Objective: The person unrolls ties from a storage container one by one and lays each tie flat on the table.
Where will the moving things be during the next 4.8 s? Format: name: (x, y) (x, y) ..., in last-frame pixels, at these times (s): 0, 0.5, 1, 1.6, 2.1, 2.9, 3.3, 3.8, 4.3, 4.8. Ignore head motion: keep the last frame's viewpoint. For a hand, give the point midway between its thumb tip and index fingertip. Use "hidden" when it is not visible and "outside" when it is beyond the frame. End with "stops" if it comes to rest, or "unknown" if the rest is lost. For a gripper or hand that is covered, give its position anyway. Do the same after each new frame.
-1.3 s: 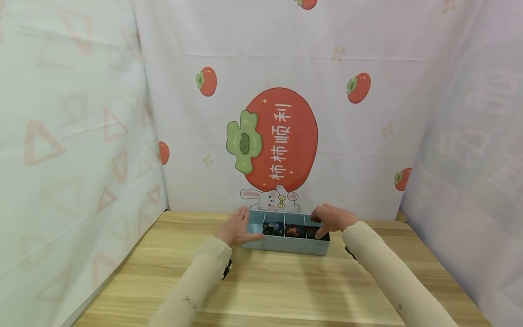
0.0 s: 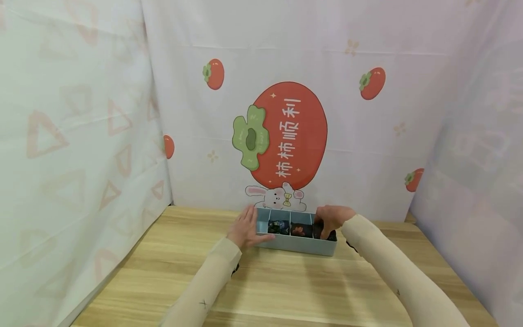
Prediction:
dark brown floral tie: (322, 232) (321, 231) (321, 231) (319, 232) (319, 231) (323, 223) (320, 216) (302, 232) (287, 254) (278, 273)
right hand: (321, 238) (321, 239) (319, 239) (321, 239) (321, 239) (323, 219) (322, 210) (302, 223) (290, 249) (280, 266)

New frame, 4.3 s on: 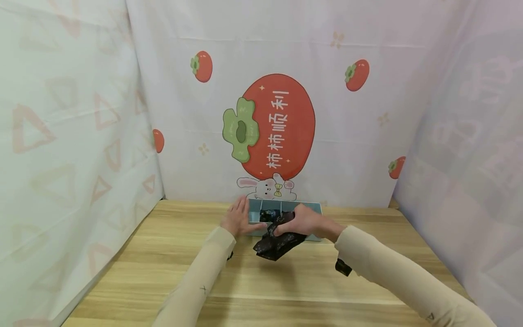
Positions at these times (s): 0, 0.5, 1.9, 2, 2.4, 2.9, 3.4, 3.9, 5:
dark brown floral tie: (278, 240) (269, 259) (276, 267) (275, 267) (276, 266) (276, 268) (273, 270) (273, 269) (288, 266)
right hand: (281, 235) (271, 252) (289, 258) (292, 255) (292, 243) (275, 257) (271, 264) (277, 261) (310, 255)

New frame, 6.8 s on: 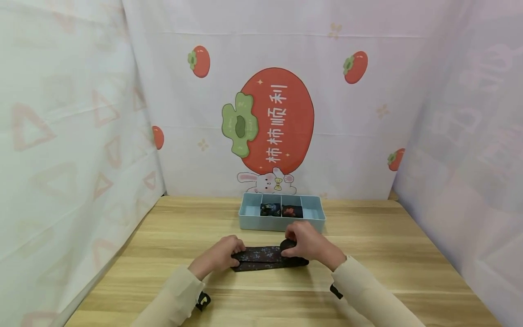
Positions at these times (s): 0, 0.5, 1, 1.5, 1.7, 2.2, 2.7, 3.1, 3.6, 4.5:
dark brown floral tie: (271, 257) (275, 256) (277, 256) (279, 256) (281, 255) (282, 255) (281, 256) (281, 256) (279, 257) (274, 258)
left hand: (241, 260) (241, 260) (241, 260) (241, 260) (241, 260) (241, 260) (240, 260) (237, 260) (233, 259) (221, 259)
right hand: (285, 249) (294, 249) (303, 247) (314, 247) (319, 248) (316, 242) (309, 246) (318, 248) (304, 250) (315, 251)

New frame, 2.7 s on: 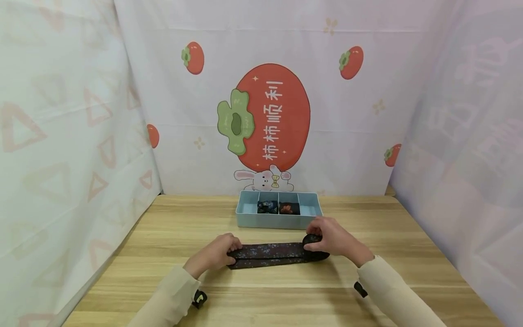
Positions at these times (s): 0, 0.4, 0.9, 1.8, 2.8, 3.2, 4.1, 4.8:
left hand: (237, 257) (234, 258) (231, 257) (219, 257) (217, 258) (217, 257) (209, 258) (205, 258)
right hand: (306, 243) (315, 245) (301, 247) (312, 247) (331, 249) (318, 243) (318, 248) (333, 248)

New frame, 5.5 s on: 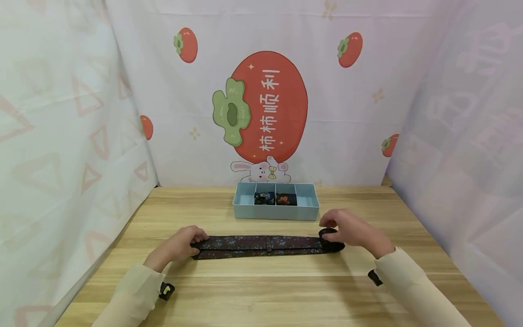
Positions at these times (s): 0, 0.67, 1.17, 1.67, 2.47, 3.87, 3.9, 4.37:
left hand: (202, 249) (193, 249) (193, 249) (193, 249) (193, 249) (189, 249) stops
right hand: (323, 234) (328, 238) (328, 234) (321, 237) (345, 237) (343, 239) (344, 240) (351, 240)

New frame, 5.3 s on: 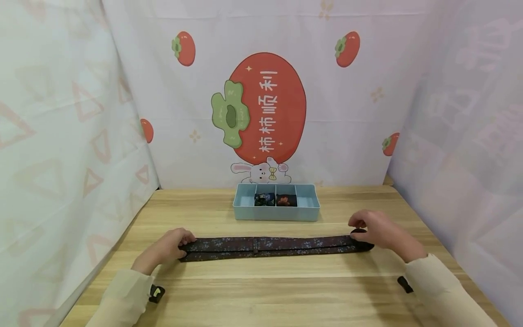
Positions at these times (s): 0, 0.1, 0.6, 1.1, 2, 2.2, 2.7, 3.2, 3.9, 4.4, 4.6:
dark brown floral tie: (276, 246) (276, 246) (277, 246) (281, 246) (279, 245) (279, 245) (278, 245) (281, 245) (287, 245) (283, 241) (283, 237)
left hand: (188, 251) (188, 251) (188, 251) (186, 249) (183, 249) (181, 249) (182, 248) (181, 249) (181, 249) (181, 244) (181, 240)
right hand: (352, 235) (349, 236) (357, 240) (376, 241) (367, 239) (370, 239) (368, 238) (377, 233) (399, 243) (395, 236) (391, 233)

